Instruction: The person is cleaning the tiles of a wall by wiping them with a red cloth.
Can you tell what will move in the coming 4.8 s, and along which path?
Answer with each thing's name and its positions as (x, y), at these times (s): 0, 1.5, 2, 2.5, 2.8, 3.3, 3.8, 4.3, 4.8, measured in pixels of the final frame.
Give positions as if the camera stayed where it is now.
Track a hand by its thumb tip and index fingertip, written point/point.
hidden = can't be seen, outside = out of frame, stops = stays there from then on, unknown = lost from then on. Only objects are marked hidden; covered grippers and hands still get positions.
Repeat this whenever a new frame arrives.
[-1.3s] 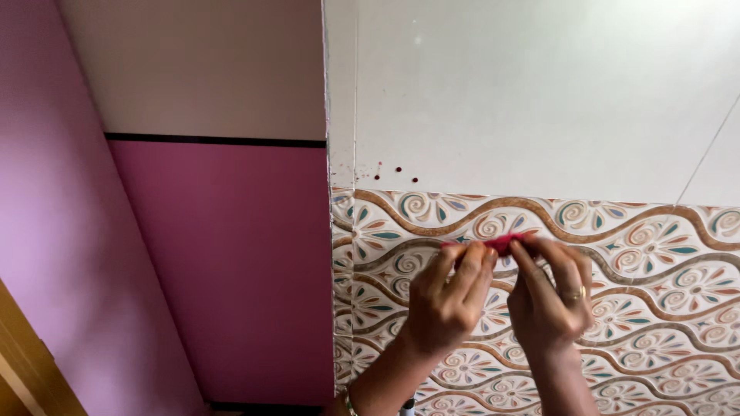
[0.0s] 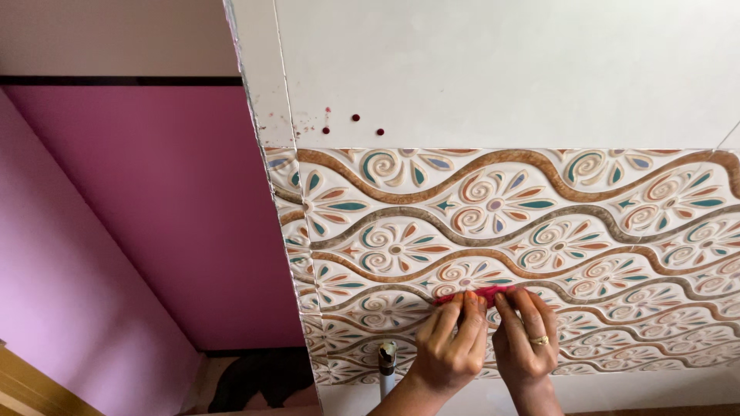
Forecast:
red cloth: (487, 294) (521, 366) (686, 208) (675, 265) (624, 297) (551, 326) (507, 356) (498, 397) (559, 208)
left hand: (479, 304)/(475, 295) (500, 391)/(508, 374) (653, 246)/(667, 227) (647, 297)/(657, 282) (611, 327)/(617, 306) (540, 349)/(545, 339) (495, 380)/(499, 370) (489, 411)/(487, 405) (522, 238)/(536, 215)
right hand: (512, 304)/(503, 294) (547, 384)/(544, 368) (712, 230)/(728, 199) (707, 296)/(709, 269) (633, 327)/(642, 302) (556, 343)/(565, 330) (515, 373)/(516, 359) (494, 411)/(499, 398) (582, 237)/(582, 214)

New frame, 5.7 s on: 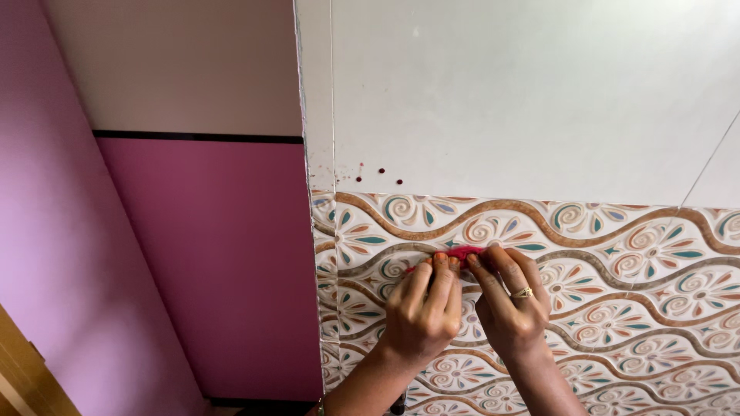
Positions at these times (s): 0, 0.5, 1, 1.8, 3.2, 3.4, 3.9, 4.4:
red cloth: (461, 253) (463, 300) (460, 335) (452, 380) (376, 245) (368, 272) (358, 328) (362, 362)
left hand: (446, 274)/(445, 261) (451, 320)/(450, 304) (452, 344)/(449, 336) (444, 390)/(442, 386) (364, 251)/(361, 243) (354, 280)/(353, 269) (348, 339)/(349, 326) (355, 371)/(355, 362)
right hand: (489, 277)/(475, 254) (481, 322)/(476, 300) (477, 348)/(469, 335) (469, 397)/(460, 379) (400, 275)/(383, 247) (390, 299)/(375, 274) (373, 341)/(363, 326) (381, 381)/(370, 361)

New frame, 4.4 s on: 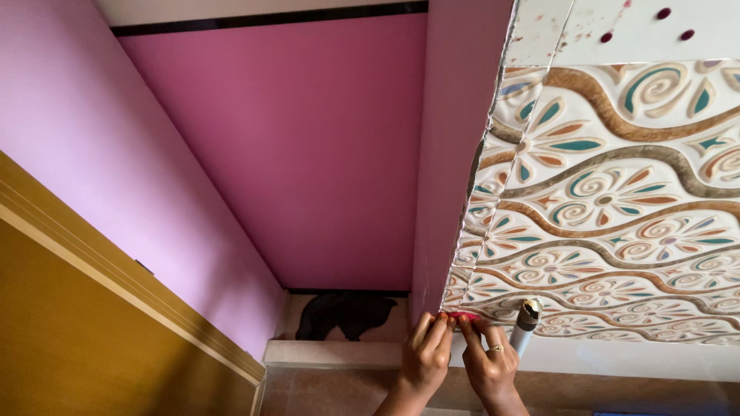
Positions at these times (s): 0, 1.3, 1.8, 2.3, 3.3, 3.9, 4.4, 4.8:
red cloth: (456, 315) (687, 87) outside outside outside outside outside (680, 320)
left hand: (449, 327)/(448, 316) (606, 232)/(646, 144) outside outside outside outside outside (674, 338)/(680, 331)
right hand: (478, 335)/(465, 315) (693, 159)/(695, 114) outside outside outside outside outside (674, 338)/(681, 325)

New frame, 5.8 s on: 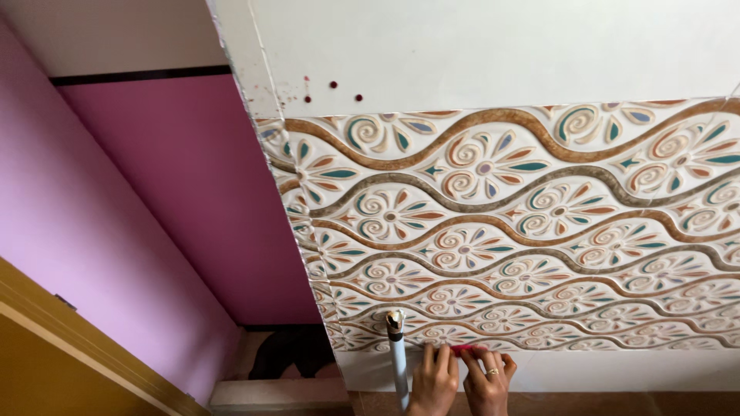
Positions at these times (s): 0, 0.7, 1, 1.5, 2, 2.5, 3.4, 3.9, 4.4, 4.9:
red cloth: (460, 349) (420, 240) (374, 275) (372, 335) (361, 322) (419, 52) (511, 41) outside hidden outside
left hand: (449, 364)/(448, 358) (405, 253)/(405, 241) (362, 291)/(360, 274) (367, 336)/(367, 325) (343, 325)/(344, 318) (387, 97)/(384, 79) (453, 90)/(450, 95) outside/(552, 14) unknown
right hand: (474, 370)/(466, 349) (446, 256)/(433, 246) (392, 285)/(383, 275) (387, 344)/(379, 332) (382, 330)/(374, 319) (464, 55)/(428, 41) (560, 91)/(534, 33) (695, 16)/outside unknown

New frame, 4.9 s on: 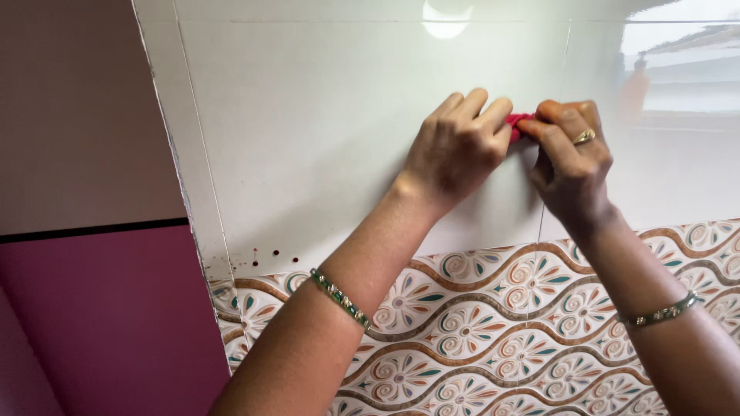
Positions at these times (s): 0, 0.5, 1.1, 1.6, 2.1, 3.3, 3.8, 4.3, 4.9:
red cloth: (517, 125) (509, 200) outside (589, 56) (568, 200) outside outside (399, 249) (394, 349)
left hand: (501, 129)/(487, 141) (492, 207)/(480, 216) (570, 5)/(556, 18) (558, 70)/(551, 85) (542, 214)/(538, 219) outside outside (398, 266)/(395, 261) (388, 363)/(385, 354)
right hand: (543, 133)/(528, 123) (528, 208)/(514, 198) outside (607, 61)/(590, 67) (578, 205)/(567, 201) outside outside (413, 266)/(407, 255) (410, 354)/(403, 348)

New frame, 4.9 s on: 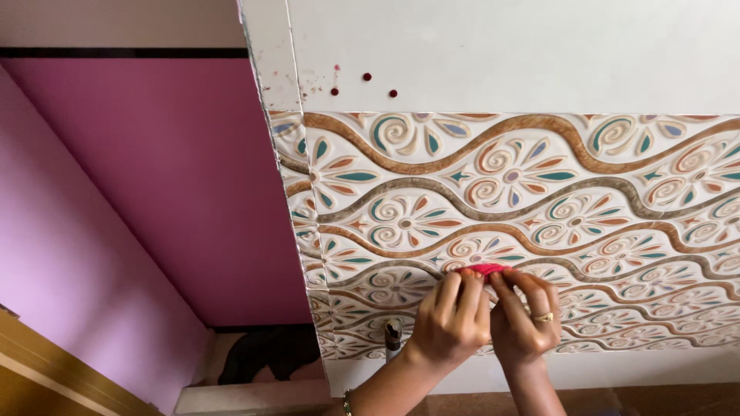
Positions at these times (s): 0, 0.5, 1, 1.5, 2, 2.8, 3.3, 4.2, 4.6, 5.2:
red cloth: (484, 270) (457, 325) (499, 328) (526, 270) (481, 323) (461, 316) (434, 317) (535, 323) (542, 317) (485, 369)
left hand: (474, 286)/(473, 276) (448, 338)/(446, 330) (486, 348)/(483, 338) (519, 288)/(518, 277) (471, 337)/(470, 332) (451, 335)/(453, 324) (428, 326)/(426, 324) (518, 341)/(517, 338) (533, 336)/(530, 336) (475, 385)/(473, 379)
right hand: (502, 278)/(497, 271) (463, 340)/(465, 328) (521, 341)/(512, 329) (537, 284)/(536, 271) (492, 335)/(488, 325) (475, 329)/(473, 320) (447, 331)/(442, 317) (555, 339)/(550, 325) (542, 325)/(548, 317) (484, 375)/(486, 368)

